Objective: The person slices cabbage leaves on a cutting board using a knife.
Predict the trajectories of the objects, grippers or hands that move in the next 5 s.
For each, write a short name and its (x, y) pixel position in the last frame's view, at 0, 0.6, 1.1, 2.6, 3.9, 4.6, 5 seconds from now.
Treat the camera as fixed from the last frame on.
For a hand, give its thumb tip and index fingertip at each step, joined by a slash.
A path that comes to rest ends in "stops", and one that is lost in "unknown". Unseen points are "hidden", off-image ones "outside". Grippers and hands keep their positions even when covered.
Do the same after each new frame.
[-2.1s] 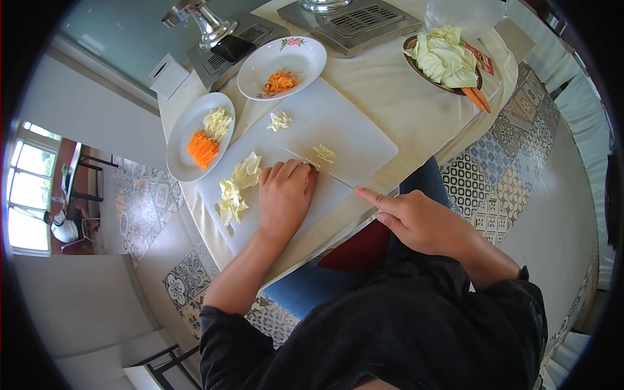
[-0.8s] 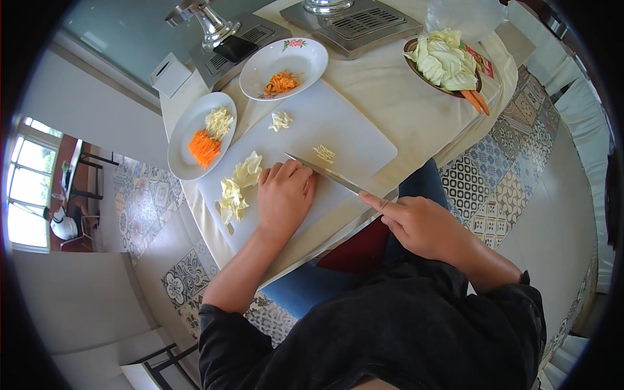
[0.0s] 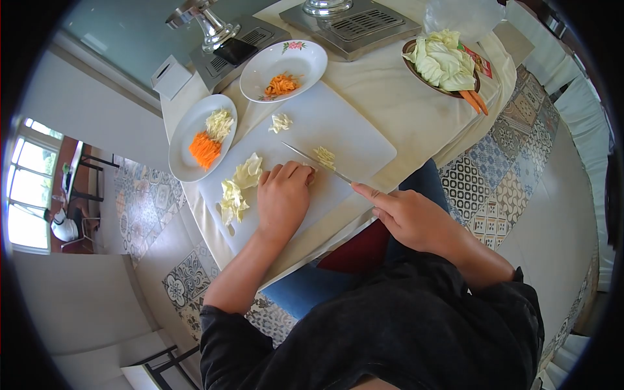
left hand: (305, 177)/(308, 178) (304, 179)/(306, 180) (307, 179)/(306, 178) (305, 183)/(306, 175) (309, 182)/(312, 172) (307, 181)/(330, 157) (309, 180)/(311, 146)

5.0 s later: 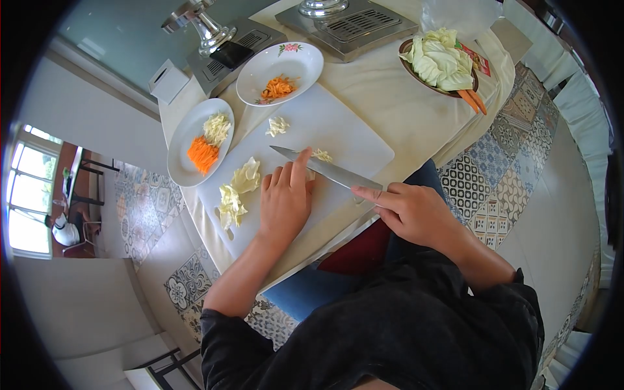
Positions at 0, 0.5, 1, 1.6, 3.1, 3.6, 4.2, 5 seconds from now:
steel kitchen knife: (341, 175) (354, 182) (370, 175) (345, 185) (338, 184) (344, 189) (348, 191) (342, 185)
left hand: (306, 184)/(308, 150) (305, 185)/(308, 156) (308, 183)/(300, 166) (308, 185)/(307, 173) stops
right hand: (383, 210)/(354, 189) (396, 217)/(368, 197) (414, 217)/(392, 182) (385, 223)/(361, 194) (373, 222)/(354, 192) (378, 227)/(360, 199) (382, 231)/(364, 200) (375, 221)/(360, 184)

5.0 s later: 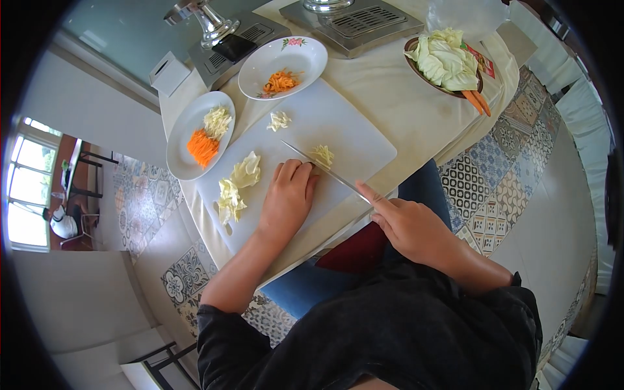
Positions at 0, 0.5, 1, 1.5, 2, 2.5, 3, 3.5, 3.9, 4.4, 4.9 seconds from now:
steel kitchen knife: (344, 182) (350, 183) (340, 182) (339, 180) (338, 181) (337, 181) (341, 182) (348, 187) (326, 174) (346, 186) (342, 183)
right hand: (376, 219)/(362, 182) (379, 213)/(394, 209) (373, 214)/(388, 209) (381, 219)/(357, 182) (384, 221)/(357, 184) (381, 223)/(356, 184) (384, 224)/(359, 184) (393, 232)/(367, 190) (370, 215)/(342, 179) (391, 229)/(364, 192) (383, 222)/(360, 185)

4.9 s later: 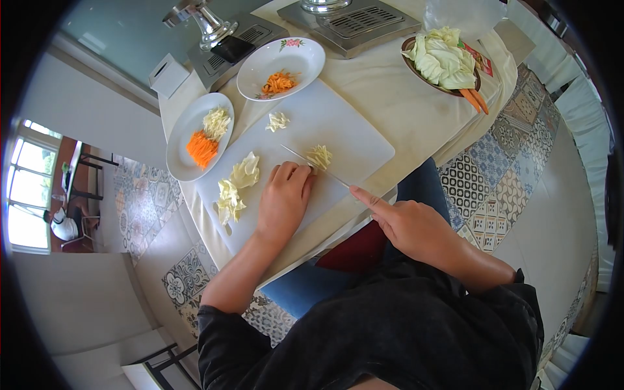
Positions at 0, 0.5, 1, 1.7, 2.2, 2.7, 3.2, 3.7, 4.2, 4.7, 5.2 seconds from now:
right hand: (381, 220)/(358, 184) (377, 222)/(355, 187) (379, 227)/(360, 190) (385, 234)/(362, 195) (365, 217)/(344, 183) (386, 230)/(364, 195) (383, 224)/(361, 190) (375, 226)/(354, 191) (377, 231)/(356, 194) (382, 234)/(362, 196) (369, 220)/(346, 188)

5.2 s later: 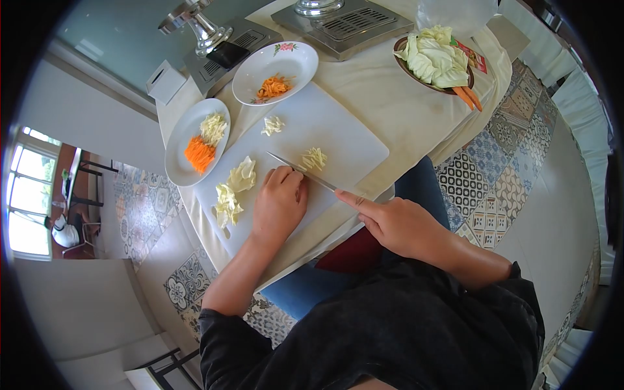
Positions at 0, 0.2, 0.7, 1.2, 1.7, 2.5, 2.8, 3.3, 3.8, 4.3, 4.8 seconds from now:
steel kitchen knife: (326, 184) (330, 186) (338, 181) (336, 180) (335, 183) (333, 184) (337, 186) (331, 183) (336, 187) (351, 194) (340, 188)
right hand: (364, 221)/(340, 189) (371, 223)/(346, 191) (375, 220)/(353, 186) (374, 220)/(352, 187) (372, 223)/(351, 189) (371, 224)/(350, 191) (378, 225)/(356, 192) (366, 219)/(346, 188) (375, 226)/(353, 193) (395, 237)/(370, 200) (380, 229)/(356, 195)

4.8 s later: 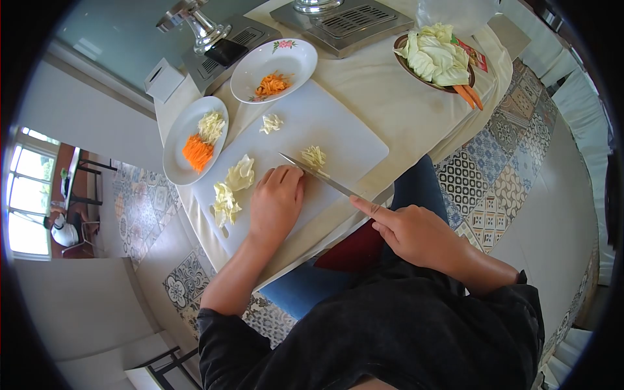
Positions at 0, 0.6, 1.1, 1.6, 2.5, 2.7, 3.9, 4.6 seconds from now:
left hand: (300, 181)/(298, 177) (303, 179)/(301, 176) (302, 180)/(300, 178) (303, 179)/(301, 176) (299, 182)/(308, 162) (300, 180)/(303, 154) (299, 183)/(297, 179) (298, 182)/(298, 175)
right hand: (379, 229)/(356, 195) (370, 219)/(348, 184) (364, 219)/(342, 184) (373, 222)/(350, 189) (375, 215)/(349, 191) (377, 217)/(350, 192) (369, 229)/(347, 191) (368, 225)/(345, 194)

